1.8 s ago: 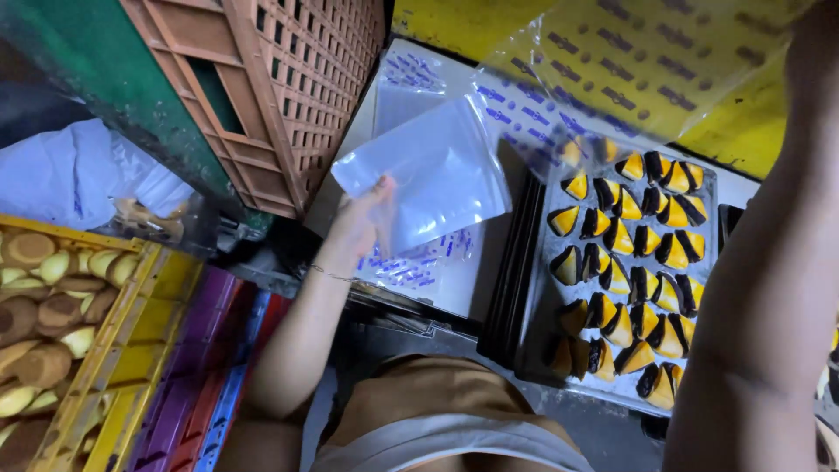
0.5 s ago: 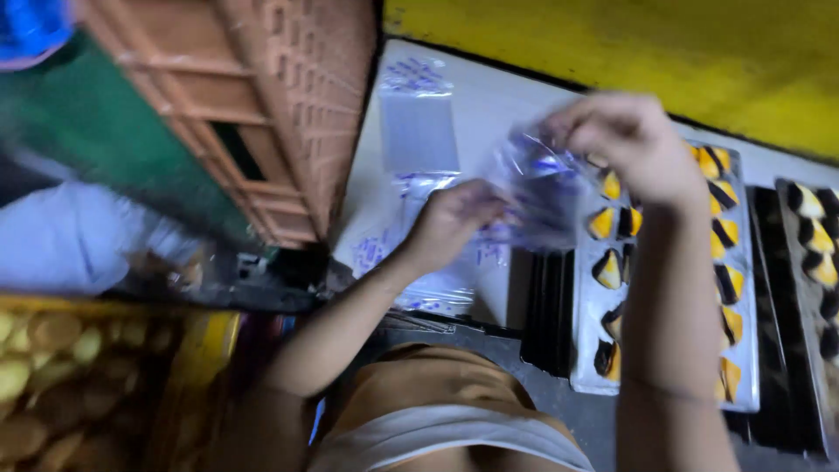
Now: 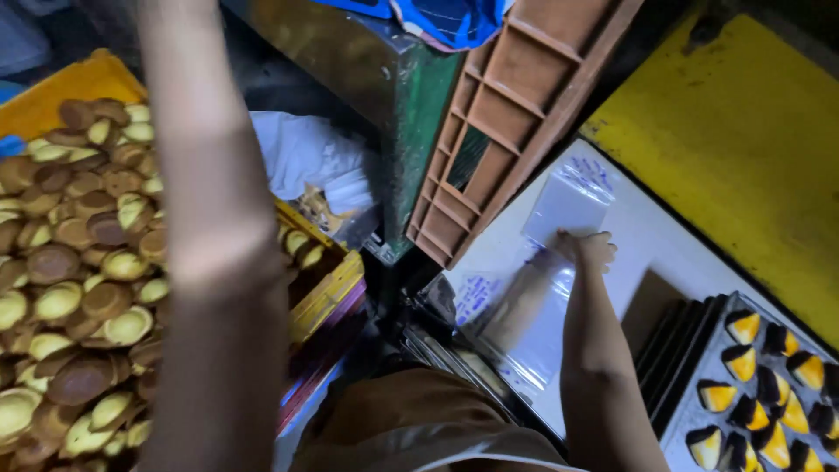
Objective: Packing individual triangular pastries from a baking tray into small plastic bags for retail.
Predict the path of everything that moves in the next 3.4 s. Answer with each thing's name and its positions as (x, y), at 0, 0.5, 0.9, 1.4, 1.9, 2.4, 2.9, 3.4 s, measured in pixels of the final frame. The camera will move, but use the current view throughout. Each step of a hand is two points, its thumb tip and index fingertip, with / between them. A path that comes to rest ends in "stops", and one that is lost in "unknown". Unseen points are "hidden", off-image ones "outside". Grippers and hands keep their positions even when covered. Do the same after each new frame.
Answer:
stack of clear plastic bags: (566, 210) (644, 189) (738, 371) (647, 335) (576, 325) (537, 308) stops
clear wrapper with blue print: (585, 177) (626, 133) (634, 277) (773, 361) outside (694, 322) hidden hidden
right hand: (558, 230)/(599, 237) (667, 213)/(688, 198) outside outside outside (753, 366)/(731, 359) (716, 268)/(737, 231) outside

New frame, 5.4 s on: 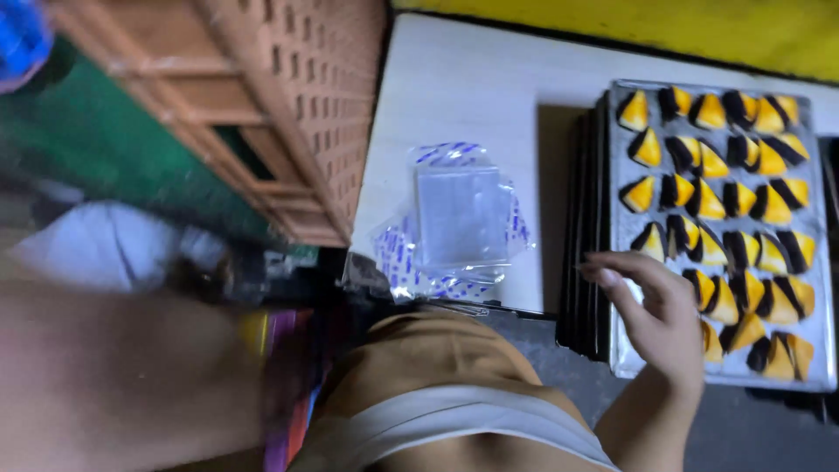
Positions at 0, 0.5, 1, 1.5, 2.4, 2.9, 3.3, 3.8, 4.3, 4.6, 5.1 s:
small clear plastic bag: hidden hidden (476, 213) (611, 393) (685, 418) (700, 441) (710, 433) (752, 401) (796, 456) (681, 427) (540, 320)
yellow and chocolate triangular pastry: (743, 332) (743, 332) (743, 332) (743, 332) (728, 332) (726, 334) (734, 323) (762, 331) (706, 430) (617, 422) (506, 331)
yellow and chocolate triangular pastry: (794, 296) (794, 296) (794, 296) (794, 296) (794, 296) (819, 294) (777, 343) (807, 343) (737, 440) (637, 428) (512, 349)
yellow and chocolate triangular pastry: (669, 296) (669, 296) (669, 296) (669, 296) (669, 296) (669, 296) (669, 296) (669, 296) (669, 296) (669, 296) (677, 279)
right hand: (602, 271)/(592, 262) (508, 262)/(503, 256) (483, 215)/(488, 200) (614, 385)/(609, 370) (746, 360)/(758, 350) (824, 293)/(824, 282) (759, 356)/(781, 343) (779, 370)/(808, 348) outside/(766, 443) (693, 457)/(693, 432) (663, 290)/(676, 248)

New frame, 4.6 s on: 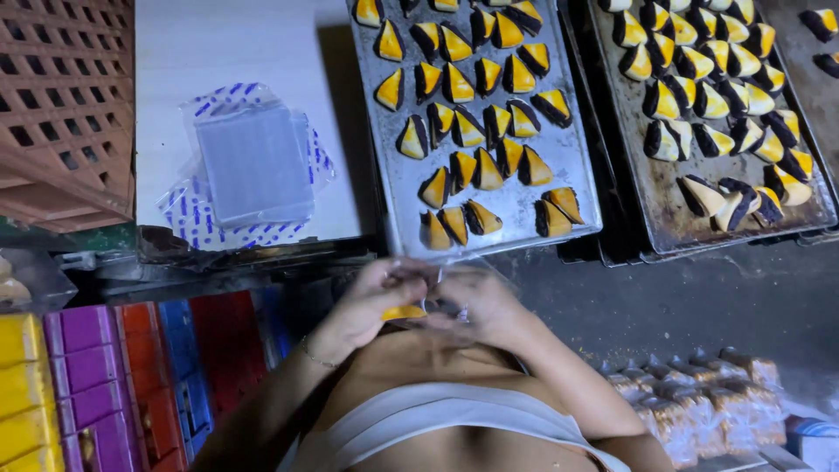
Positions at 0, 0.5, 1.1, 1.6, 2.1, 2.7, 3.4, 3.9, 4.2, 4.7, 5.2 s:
small clear plastic bag: (433, 299) (318, 240) (317, 240) (333, 247) (406, 289) (328, 223) (320, 194) (335, 231) (344, 227) (357, 214) (208, 106)
yellow and chocolate triangular pastry: (409, 315) (311, 263) (310, 270) (340, 278) hidden hidden hidden hidden hidden hidden hidden
yellow and chocolate triangular pastry: (400, 312) (296, 275) (297, 282) (327, 296) (412, 312) (314, 263) (294, 230) (327, 278) (346, 275) (379, 251) (222, 115)
yellow and chocolate triangular pastry: (435, 187) (425, 165) (406, 184) (410, 204) (394, 268) (295, 213) (280, 178) (298, 233) (313, 227) hidden hidden
pale yellow and chocolate triangular pastry: (412, 138) (412, 138) (409, 135) (402, 181) (389, 260) (294, 217) (276, 184) (295, 235) (309, 228) (338, 200) (185, 112)
yellow and chocolate triangular pastry: (439, 121) (439, 121) (439, 121) (439, 121) (439, 121) (439, 116) (408, 168) (402, 171) (439, 140) (367, 211) hidden
yellow and chocolate triangular pastry: (461, 170) (461, 170) (461, 170) (461, 170) (461, 170) (463, 160) (464, 146) (403, 159) (451, 141) (362, 205) hidden
left hand: (420, 278)/(424, 265) (289, 220)/(287, 228) (285, 232)/(288, 235) (308, 251)/(313, 250) (419, 268)/(419, 265) (303, 222)/(318, 213) (279, 181)/(301, 184) (301, 236)/(321, 231) (316, 236)/(336, 225) (349, 202)/(346, 192) (164, 79)/(182, 80)
right hand: (420, 320)/(421, 299) (414, 180)/(415, 135) (416, 172)/(409, 160) (411, 202)/(397, 178) (406, 283)/(392, 261) (422, 118)/(445, 90) (457, 168)/(456, 151) (418, 173)/(410, 159) (432, 159)/(446, 136) (352, 216)/(348, 204) (195, 57)/(208, 62)

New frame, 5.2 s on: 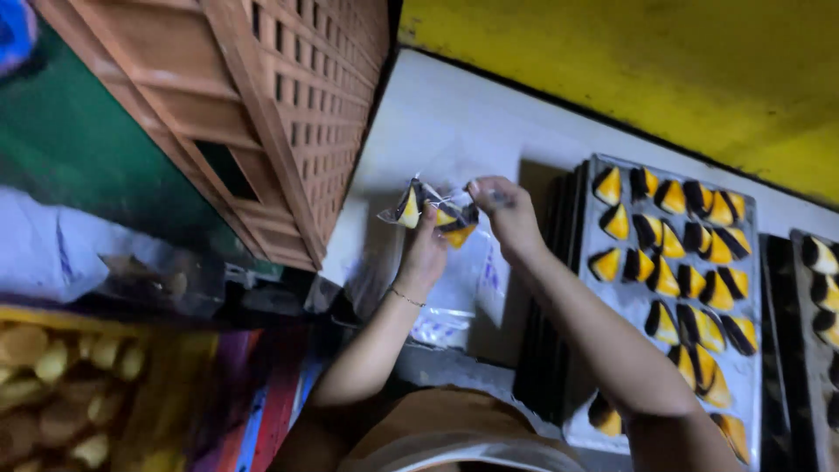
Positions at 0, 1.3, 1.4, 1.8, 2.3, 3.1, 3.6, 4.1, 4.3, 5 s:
small clear plastic bag: (437, 212) (425, 46) stops
small clear plastic bag: hidden (454, 218) (468, 252) (555, 419) (557, 398) (587, 361) (704, 414) (609, 461) (570, 403) (539, 366)
yellow and chocolate triangular pastry: (661, 323) (661, 323) (661, 323) (661, 323) (645, 343) (646, 368) (618, 418) outside (546, 420) (515, 382)
yellow and chocolate triangular pastry: (683, 364) (683, 364) (683, 364) (683, 364) (683, 364) (683, 364) (683, 364) (683, 364) (683, 382) (662, 376)
yellow and chocolate triangular pastry: (691, 324) (691, 324) (691, 324) (691, 324) (691, 324) (657, 366) (623, 418) outside (535, 440) (501, 398)
left hand: (435, 194)/(435, 191) (452, 242)/(459, 232) (475, 253)/(474, 243) (545, 359)/(530, 379) (512, 386)/(541, 379) (571, 340)/(585, 340) (741, 447)/(770, 436) (603, 448)/(593, 431) (568, 400)/(562, 392) (529, 361)/(526, 355)
right hand: (467, 186)/(468, 189) (459, 210)/(441, 196) (480, 261)/(472, 236) (616, 399)/(613, 402) (637, 353)/(655, 340) (660, 379)/(662, 358) (668, 395)/(682, 366) outside (679, 405)/(692, 382) (713, 376)/(723, 366)

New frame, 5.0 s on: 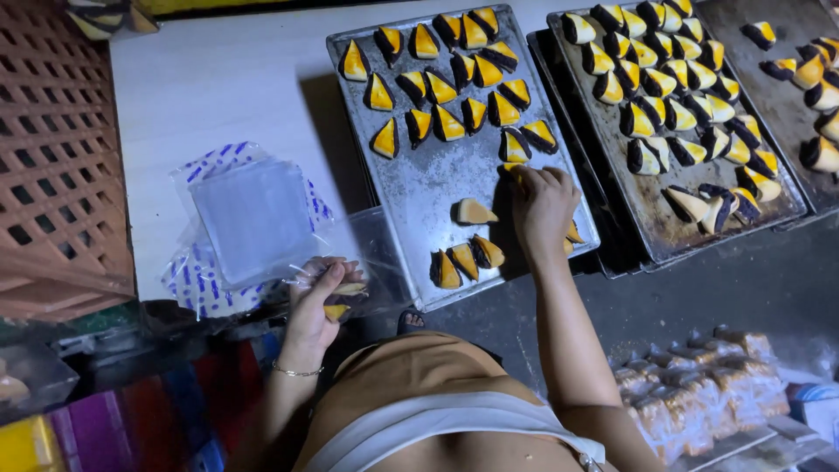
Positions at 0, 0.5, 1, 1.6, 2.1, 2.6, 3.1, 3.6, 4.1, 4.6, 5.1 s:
small clear plastic bag: (354, 265) (341, 214) (380, 232) (363, 278) (360, 246) (261, 199) (166, 145) (175, 146) (353, 175) (404, 225) (246, 180)
yellow and chocolate triangular pastry: (347, 290) (337, 240) (382, 254) (371, 310) (365, 280) hidden hidden hidden hidden hidden hidden
yellow and chocolate triangular pastry: (475, 212) (480, 199) (353, 210) (332, 264) (331, 229) (295, 187) (247, 156) (245, 144) hidden hidden hidden
yellow and chocolate triangular pastry: (336, 311) (327, 258) (370, 269) (362, 323) (359, 292) (316, 238) (258, 202) (243, 196) (363, 215) (419, 256) hidden
yellow and chocolate triangular pastry: (516, 173) (483, 189) (350, 221) (329, 278) (327, 243) (286, 199) (234, 164) (228, 150) (359, 158) (400, 184) (270, 187)
pale yellow and chocolate triangular pastry: (514, 146) (514, 146) (514, 146) (514, 146) (496, 142) (321, 199) (253, 169) hidden hidden hidden hidden
yellow and chocolate triangular pastry: (539, 136) (539, 136) (539, 136) (543, 126) (511, 127) (333, 188) (313, 168) (293, 147) (421, 160) hidden hidden
left hand: (340, 265)/(339, 261) (336, 212)/(342, 209) (382, 220)/(383, 217) (348, 271)/(357, 265) (345, 236)/(361, 228) (299, 180)/(307, 186) (240, 143)/(258, 143) (220, 123)/(259, 134) (377, 151)/(385, 166) (421, 179)/(434, 187) (269, 172)/(298, 169)
right hand: (511, 188)/(513, 175) (473, 212)/(481, 186) (447, 198)/(460, 169) (527, 138)/(537, 117) (497, 153)/(512, 137) (327, 201)/(324, 177) (267, 151)/(263, 148) (309, 138)/(308, 134) (427, 163)/(441, 148) (431, 229)/(434, 214) (345, 169)/(354, 144)

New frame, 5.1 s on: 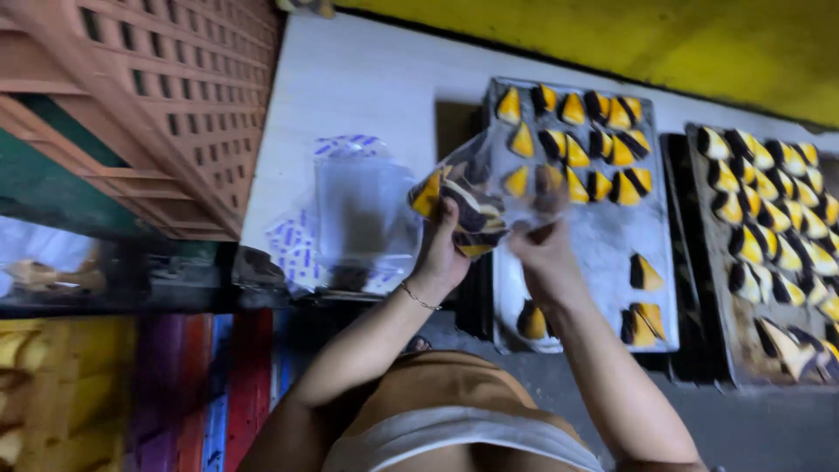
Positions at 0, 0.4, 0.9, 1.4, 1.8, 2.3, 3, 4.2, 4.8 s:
small clear plastic bag: (469, 197) (314, 75) outside (296, 12) (296, 12) (296, 6) (390, 136) outside (325, 4)
yellow and chocolate triangular pastry: (427, 197) (309, 93) hidden hidden hidden hidden hidden hidden hidden
left hand: (446, 187)/(461, 191) (344, 183)/(321, 170) (355, 244)/(363, 233) (369, 231)/(370, 227) (349, 211)/(352, 203) (319, 186)/(324, 179) (382, 94)/(389, 118) (344, 235)/(347, 222) (439, 264)/(427, 266)
right hand: (519, 209)/(532, 190) (344, 56)/(345, 53) outside (365, 178)/(357, 155) (334, 135)/(339, 110) (314, 14)/(318, 17) (412, 132)/(414, 129) outside (487, 259)/(494, 268)

